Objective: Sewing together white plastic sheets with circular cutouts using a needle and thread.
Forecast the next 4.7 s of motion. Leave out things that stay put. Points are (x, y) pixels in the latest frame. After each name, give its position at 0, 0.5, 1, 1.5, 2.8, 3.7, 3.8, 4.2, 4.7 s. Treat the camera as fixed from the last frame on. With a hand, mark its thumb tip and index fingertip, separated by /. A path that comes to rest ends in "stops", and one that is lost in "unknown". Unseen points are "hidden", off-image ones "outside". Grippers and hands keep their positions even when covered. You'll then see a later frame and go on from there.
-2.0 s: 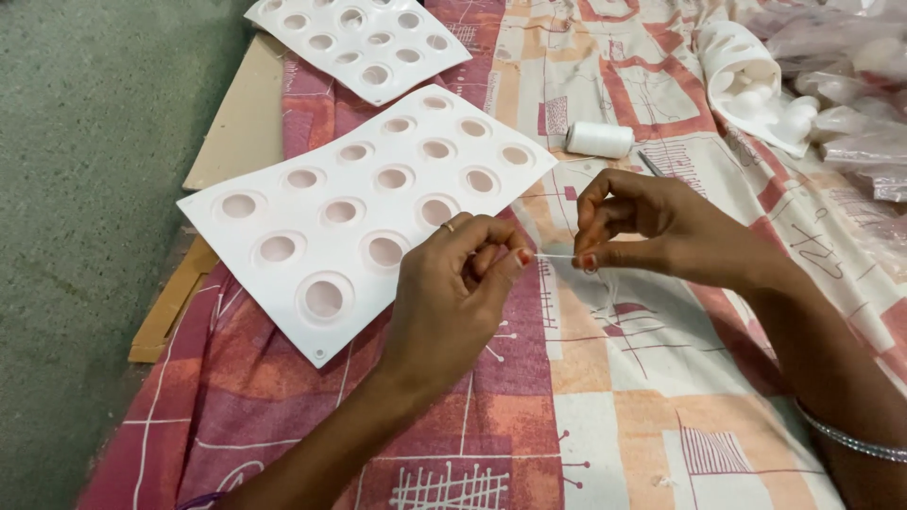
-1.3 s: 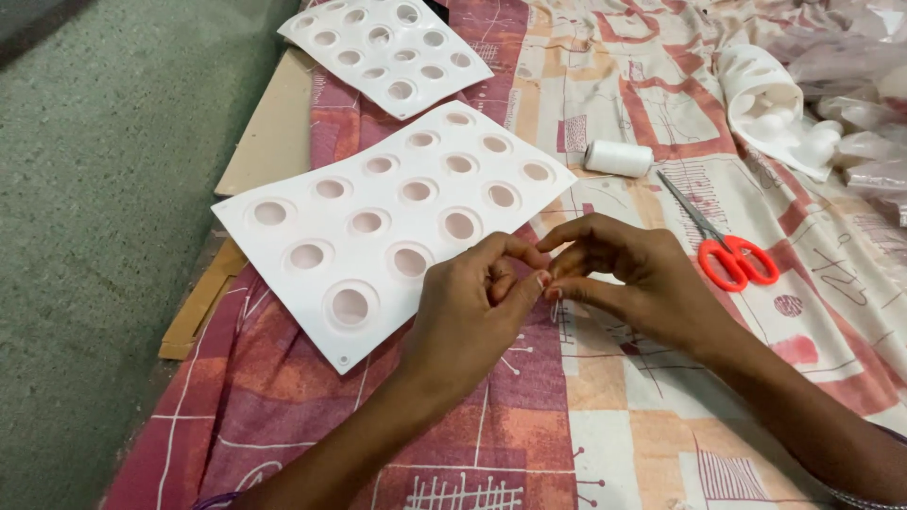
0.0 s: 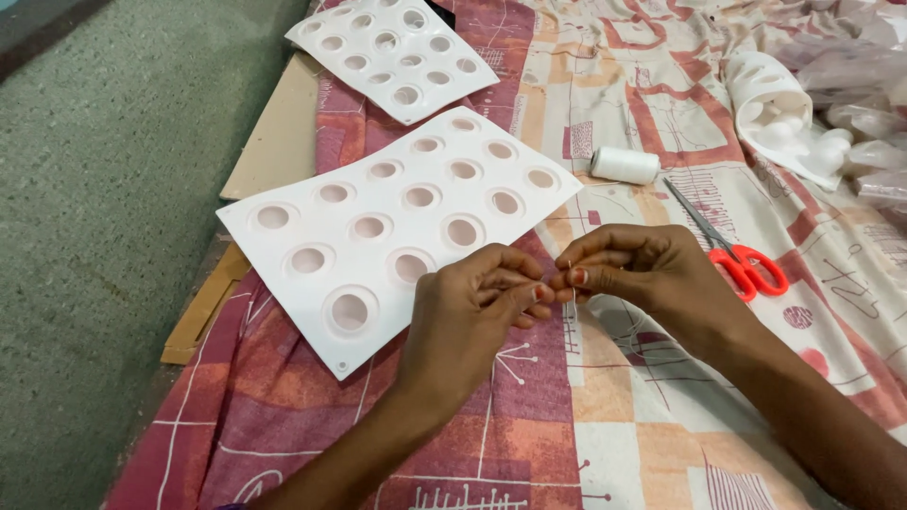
large white silicone mold sheet: (395, 222) (395, 222) (395, 222) (395, 222) (395, 222) (395, 222) (395, 222) (412, 212) (429, 218)
long metal needle: (550, 286) (550, 283) (550, 285) (551, 286) (555, 290) (596, 241) (598, 235) (603, 239) (592, 301)
short white thread: (572, 295) (571, 311) (569, 316) (568, 317) (559, 308) (625, 265) (633, 254) (644, 258) (627, 328)
left hand: (536, 285)/(544, 277) (542, 290)/(547, 279) (543, 294)/(548, 283) (543, 294)/(547, 285) (548, 297)/(549, 294) (559, 297)/(554, 228) (526, 293)/(526, 224) (444, 257)/(463, 224) (436, 218)/(436, 223)
right hand: (578, 276)/(564, 266) (566, 289)/(552, 285) (567, 291)/(552, 291) (565, 293)/(551, 292) (574, 280)/(566, 286) (650, 220)/(641, 223) (666, 211)/(659, 209) (678, 220)/(675, 219) (620, 327)/(635, 310)

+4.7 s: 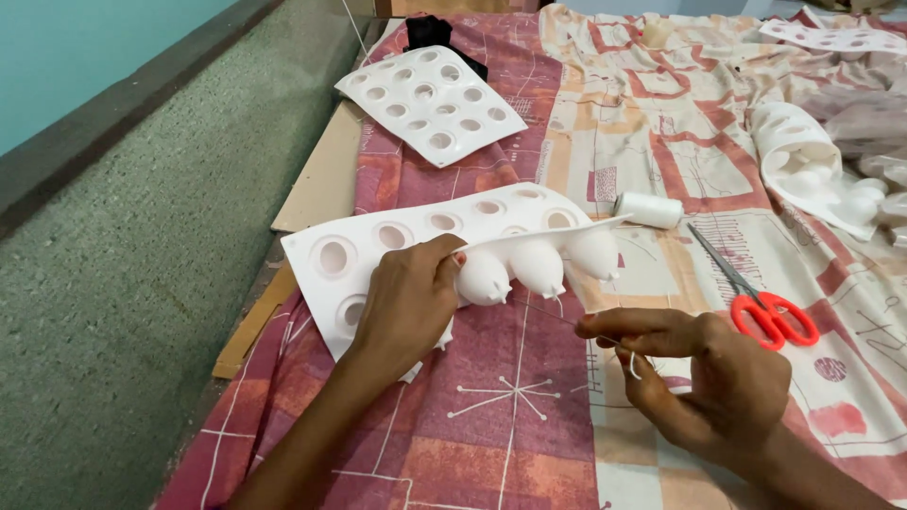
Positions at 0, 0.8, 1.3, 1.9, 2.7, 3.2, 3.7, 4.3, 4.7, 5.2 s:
large white silicone mold sheet: (448, 255) (444, 258) (442, 259) (442, 260) (447, 263) (443, 264) (438, 274) (438, 279) (438, 284) (435, 294)
long metal needle: (601, 336) (572, 320) (573, 306) (525, 318) (509, 326) hidden hidden hidden (487, 295) (507, 295)
short white thread: (632, 363) (600, 371) (595, 372) (526, 366) (505, 347) (512, 350) (512, 350) (512, 350) (509, 352) hidden
left hand: (455, 255)/(455, 259) (454, 257)/(463, 253) (456, 256)/(465, 253) (463, 263)/(466, 244) (439, 259)/(456, 256) (460, 288)/(467, 263) (449, 299)/(458, 296) (469, 295)/(471, 285) (481, 280)/(486, 264) (511, 279)/(505, 264)
right hand: (628, 361)/(641, 345) (597, 364)/(608, 343) (606, 377)/(594, 360) (547, 359)/(557, 349) (539, 372)/(530, 345) (527, 371)/(514, 334) (522, 369)/(506, 285) (558, 363)/(510, 297) (553, 347)/(513, 296) (542, 340)/(523, 320)

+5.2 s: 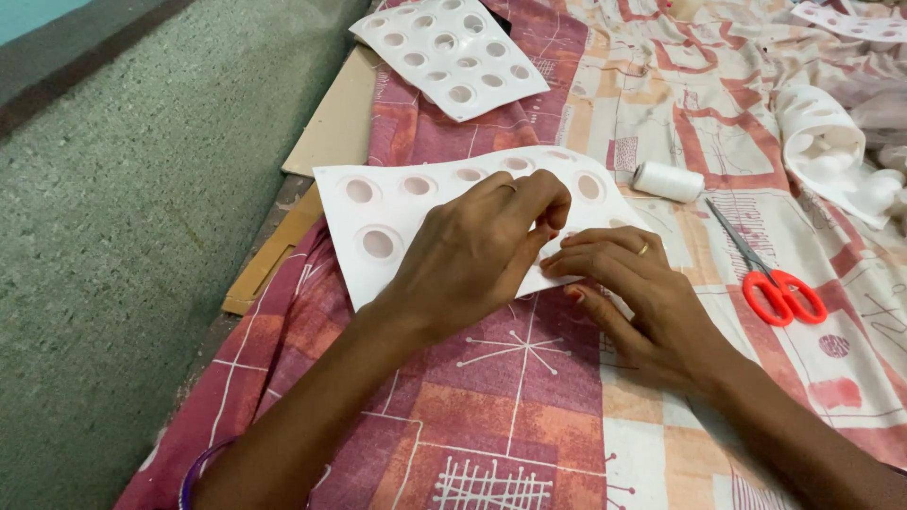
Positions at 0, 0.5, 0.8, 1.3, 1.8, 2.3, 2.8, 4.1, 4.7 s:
long metal needle: (547, 241) (552, 268) (554, 281) (587, 247) (622, 232) (637, 235) (639, 235) (582, 239) (515, 218)
left hand: (552, 226)/(550, 208) (568, 304)/(565, 236) (546, 321)/(550, 255) (543, 331)/(558, 254) (539, 261)/(541, 251) (550, 274)/(545, 263) (547, 248)/(543, 249) (553, 218)/(560, 213) (533, 193)/(549, 204)
right hand: (572, 293)/(554, 272) (563, 295)/(556, 276) (567, 285)/(557, 273) (623, 248)/(615, 232) (684, 223)/(672, 211) (691, 219)/(682, 211) (690, 218)/(684, 213) (652, 261)/(641, 248) (672, 308)/(655, 295)

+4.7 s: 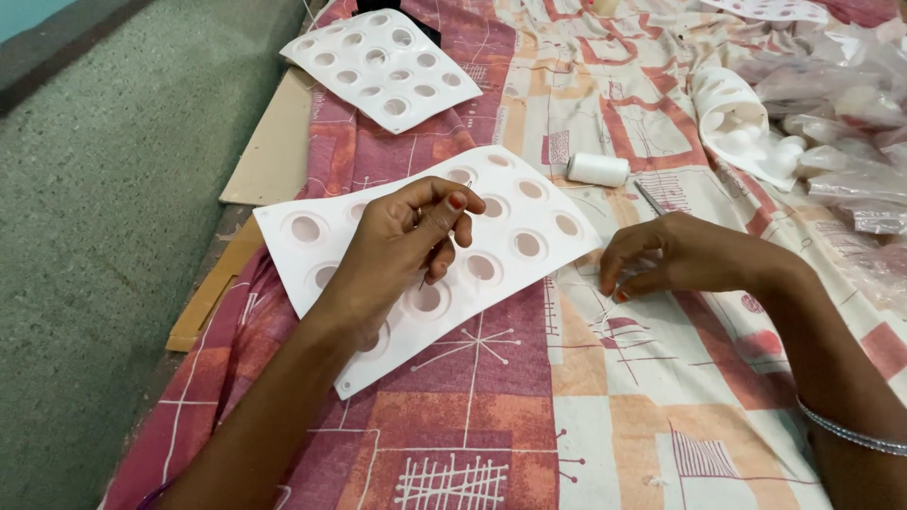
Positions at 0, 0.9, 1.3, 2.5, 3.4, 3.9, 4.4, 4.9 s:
long metal needle: (448, 229) (508, 254) (523, 261) (524, 269) stops
short white thread: (607, 307) (582, 293) (574, 296) (544, 300) (546, 301) (562, 303) (561, 302) (547, 302)
left hand: (461, 204)/(479, 213) (499, 253)/(513, 252) (513, 274)/(514, 273) (515, 276)/(510, 283) (518, 280)/(517, 284) stops
right hand: (614, 298)/(599, 287) (574, 263)/(558, 255) (569, 257)/(561, 256) (551, 266)/(535, 270) (552, 267)/(539, 276) (576, 283)/(575, 283) (555, 268)/(542, 273) (554, 276)/(540, 265)

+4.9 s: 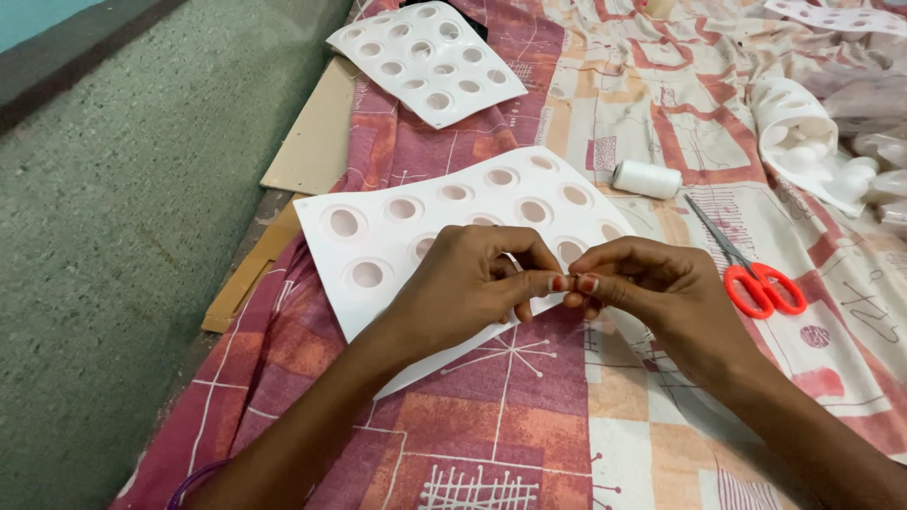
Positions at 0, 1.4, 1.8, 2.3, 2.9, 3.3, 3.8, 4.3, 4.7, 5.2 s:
left hand: (560, 285)/(554, 289) (547, 277)/(562, 271) (560, 276)/(566, 279) (569, 282)/(563, 278) (565, 284)/(558, 282) stops
right hand: (591, 283)/(576, 270) (602, 274)/(582, 250) (603, 271)/(584, 266) (606, 270)/(584, 271) (604, 271)/(584, 269) (604, 270)/(584, 268) (604, 269)/(583, 266) (608, 262)/(581, 268) (607, 271)/(585, 255) (606, 271)/(587, 267)

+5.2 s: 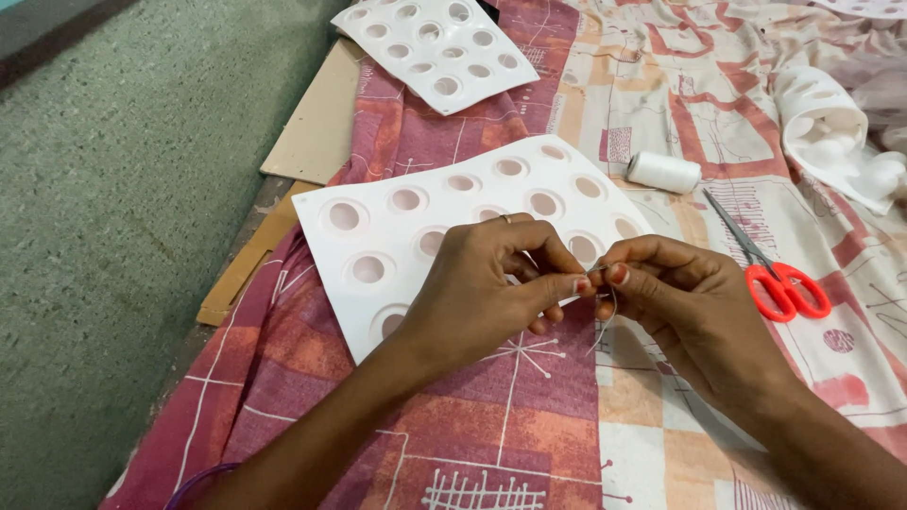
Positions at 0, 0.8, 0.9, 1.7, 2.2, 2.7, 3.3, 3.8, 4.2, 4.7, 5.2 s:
short white thread: (612, 306) (603, 301) (602, 301) (606, 309) (608, 305) (611, 307) (611, 305) (610, 306) (612, 306) (594, 294) (608, 268)
right hand: (625, 272)/(604, 267) (618, 281)/(601, 268) (617, 284)/(601, 268) (628, 272)/(604, 270) (620, 274)/(595, 275) (622, 271)/(602, 266) (622, 269)/(604, 266) (621, 272)/(601, 266) (620, 273)/(599, 266) (606, 290)/(599, 272) (637, 265)/(616, 241)

